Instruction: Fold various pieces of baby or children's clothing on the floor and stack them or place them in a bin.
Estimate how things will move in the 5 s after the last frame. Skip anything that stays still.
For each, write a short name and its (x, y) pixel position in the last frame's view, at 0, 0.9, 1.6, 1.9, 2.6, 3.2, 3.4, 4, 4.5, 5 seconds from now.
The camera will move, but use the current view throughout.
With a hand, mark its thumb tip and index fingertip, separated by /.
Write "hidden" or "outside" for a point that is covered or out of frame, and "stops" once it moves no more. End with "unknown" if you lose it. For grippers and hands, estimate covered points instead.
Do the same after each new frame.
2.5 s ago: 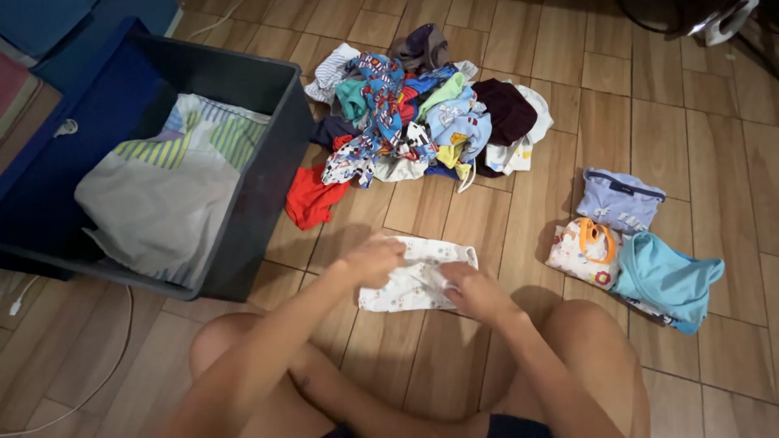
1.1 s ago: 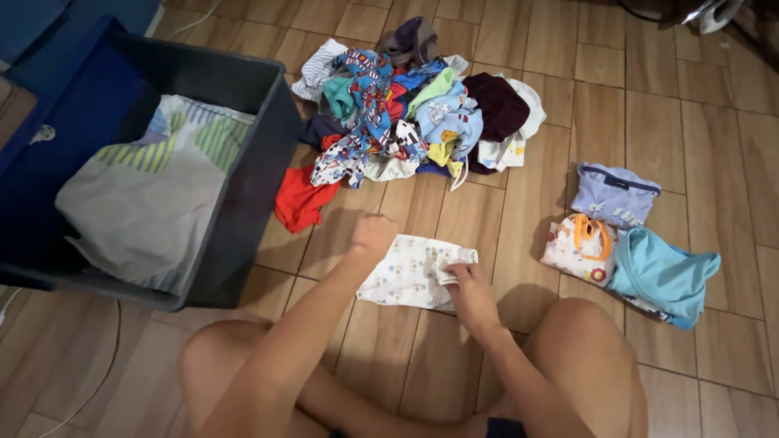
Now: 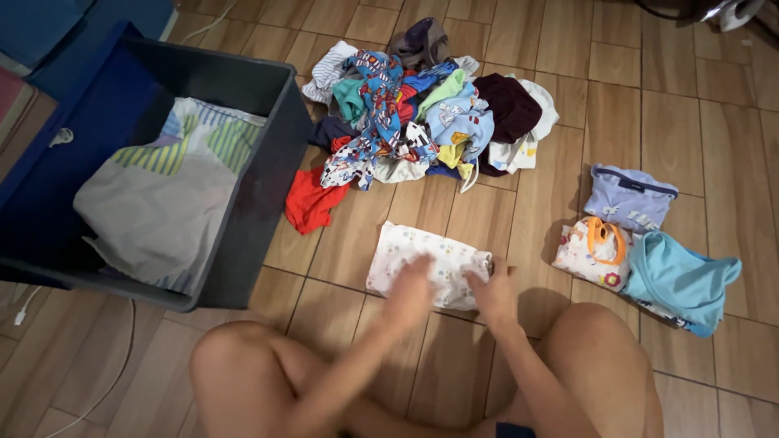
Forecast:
white baby shorts with small print: (428, 264) (485, 271) outside outside (758, 349) stops
black-and-white pixel print shirt: (355, 162) (355, 162) (355, 162) (355, 162) (369, 158) (398, 281) (406, 305) (434, 292) (461, 276) (404, 209)
left hand: (434, 284)/(428, 257) (473, 268)/(472, 258) outside (774, 308)/(761, 281) (420, 154)/(421, 148) (385, 336)/(377, 295) (367, 321)/(362, 296) (366, 273)/(348, 249) (360, 283)/(350, 262) (298, 229)/(290, 214)
right hand: (470, 274)/(493, 259) (503, 262)/(491, 256) outside outside (456, 239)/(453, 224) (416, 322)/(410, 309) (427, 310)/(418, 316) (507, 253)/(501, 256) (528, 194)/(527, 207) (546, 230)/(543, 238)

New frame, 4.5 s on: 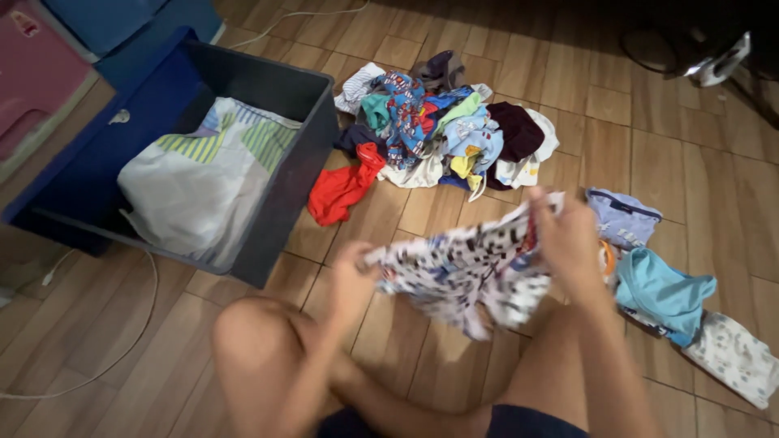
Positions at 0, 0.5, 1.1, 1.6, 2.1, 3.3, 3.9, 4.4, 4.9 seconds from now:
black-and-white pixel print shirt: (469, 268) (422, 205) (425, 295) (431, 302) (420, 292) (417, 267) (417, 276) (416, 273) (406, 271)
left hand: (379, 267)/(371, 248) (334, 209)/(328, 196) (360, 283)/(362, 255) (360, 255)/(357, 244) (345, 253)/(341, 239) (339, 290)/(335, 282) (344, 280)/(335, 266) (342, 263)/(354, 257) (389, 270)/(388, 257)
right hand: (534, 191)/(531, 205) (546, 229)/(543, 238) (473, 348)/(477, 340) (483, 229)/(488, 222) (500, 266)/(509, 261) (495, 277)/(500, 287) (502, 291)/(514, 288) (481, 268)/(499, 262) (460, 262)/(467, 252)

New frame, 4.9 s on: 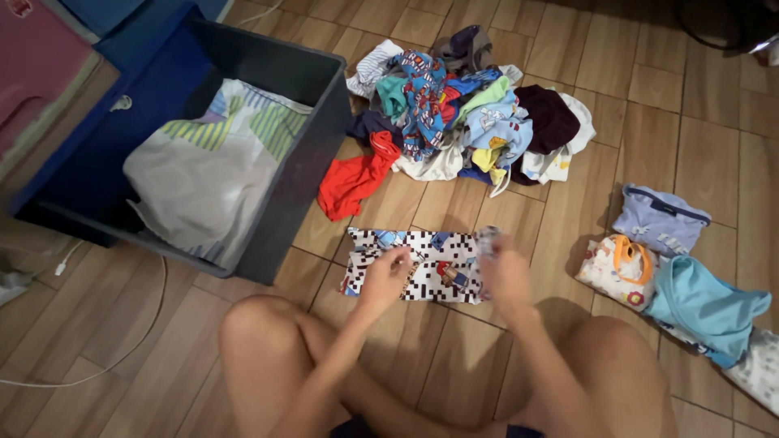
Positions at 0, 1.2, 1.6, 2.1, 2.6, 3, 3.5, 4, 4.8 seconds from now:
black-and-white pixel print shirt: (428, 265) (471, 264) (482, 249) (457, 283) (516, 257) (701, 213) (693, 222) stops
red shorts: (355, 179) (355, 179) (355, 179) (355, 179) (355, 179) (355, 179) (355, 179) (391, 225) (440, 374)
left hand: (411, 263)/(410, 250) (465, 261)/(479, 259) (419, 264)/(417, 256) (422, 285)/(420, 288) (476, 270)/(473, 264) (652, 222)/(656, 196) (504, 213)/(505, 204) (401, 278)/(412, 282) (428, 329)/(434, 313)
right hand: (486, 256)/(494, 246) (513, 256)/(459, 260) (475, 271)/(485, 260) (477, 297)/(497, 288) (533, 269)/(529, 260) (699, 229)/(690, 220) (662, 230)/(649, 232) (484, 272)/(475, 269) (451, 312)/(450, 307)

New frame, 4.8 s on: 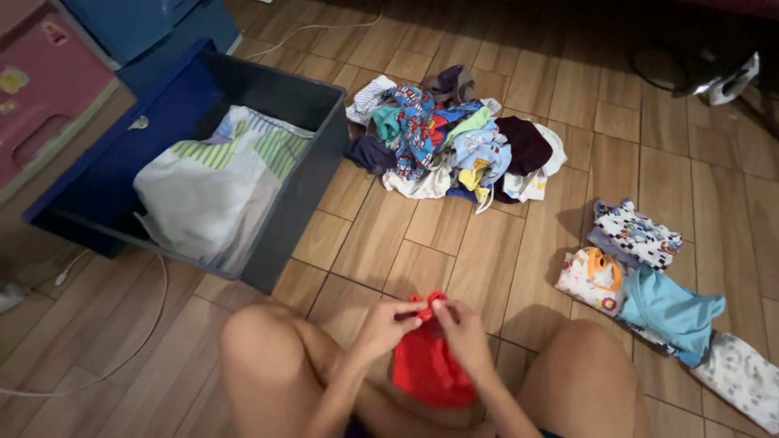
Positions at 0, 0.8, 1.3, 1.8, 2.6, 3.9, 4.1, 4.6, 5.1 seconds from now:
red shorts: (430, 359) (428, 222) (432, 279) (442, 292) (438, 294) (442, 290) (454, 298) (731, 349) outside
left hand: (419, 322)/(424, 307) (376, 224)/(378, 213) (409, 335)/(410, 311) (402, 278)/(397, 276) (393, 284)/(400, 275) (427, 304)/(409, 279) (430, 306)/(418, 282) (523, 293)/(524, 276) (497, 297)/(499, 283)
right hand: (439, 306)/(438, 304) (507, 204)/(502, 197) (490, 305)/(495, 304) (471, 313)/(484, 311) (493, 301)/(495, 279) (455, 288)/(454, 290) (461, 292)/(459, 292) (735, 357)/(740, 329) outside

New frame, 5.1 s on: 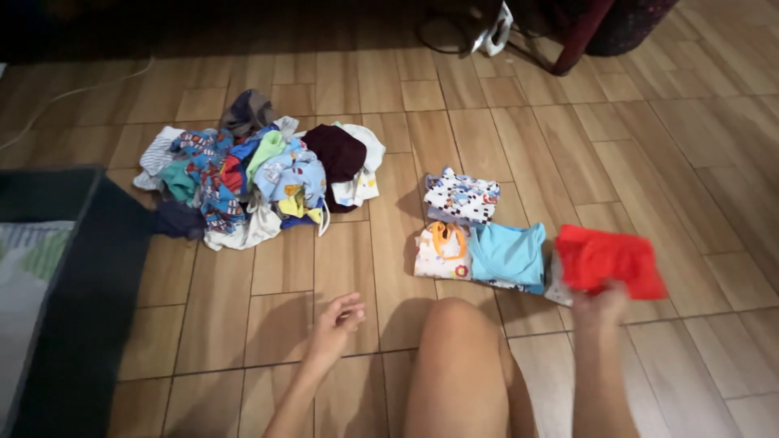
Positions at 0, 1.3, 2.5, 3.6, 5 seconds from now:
red shorts: (609, 262) (547, 304) stops
light blue cartoon print shirt: (290, 175) (241, 262) (282, 350) (261, 339) (292, 341)
left hand: (360, 313)/(358, 296) (259, 367)/(246, 348) (226, 383)/(204, 361) (286, 390)/(288, 376) (180, 342)/(181, 329)
right hand: (614, 271)/(620, 247) (261, 266)/(252, 269) (376, 328)/(371, 321) (329, 297)/(334, 281) (380, 299)/(376, 288)

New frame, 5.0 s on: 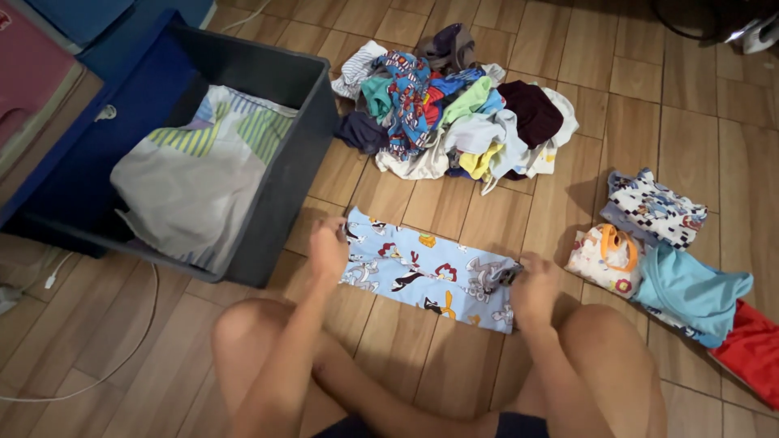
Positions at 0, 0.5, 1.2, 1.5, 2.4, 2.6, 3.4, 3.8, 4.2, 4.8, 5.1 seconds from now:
light blue cartoon print shirt: (428, 273) (433, 276) (408, 270) (394, 266) (431, 270) (456, 272) (446, 276) (451, 270) (449, 282) (659, 197) (658, 194)
left hand: (340, 233)/(343, 222) (345, 272)/(352, 258) (421, 249)/(426, 247) (414, 273)/(416, 238) (471, 276)/(473, 269) (469, 273)/(477, 278) (412, 277)/(403, 278) (414, 272)/(410, 271) (426, 284)/(423, 283) (606, 204)/(611, 167) (547, 195)/(540, 170)
right hand: (525, 270)/(524, 259) (507, 277)/(517, 287) (466, 257)/(469, 266) (473, 275)/(473, 277) (478, 279)/(460, 281) (505, 260)/(466, 262) (455, 300)/(469, 293) (481, 281)/(480, 289) (473, 288)/(465, 293) (655, 210)/(702, 192) (620, 221)/(636, 199)

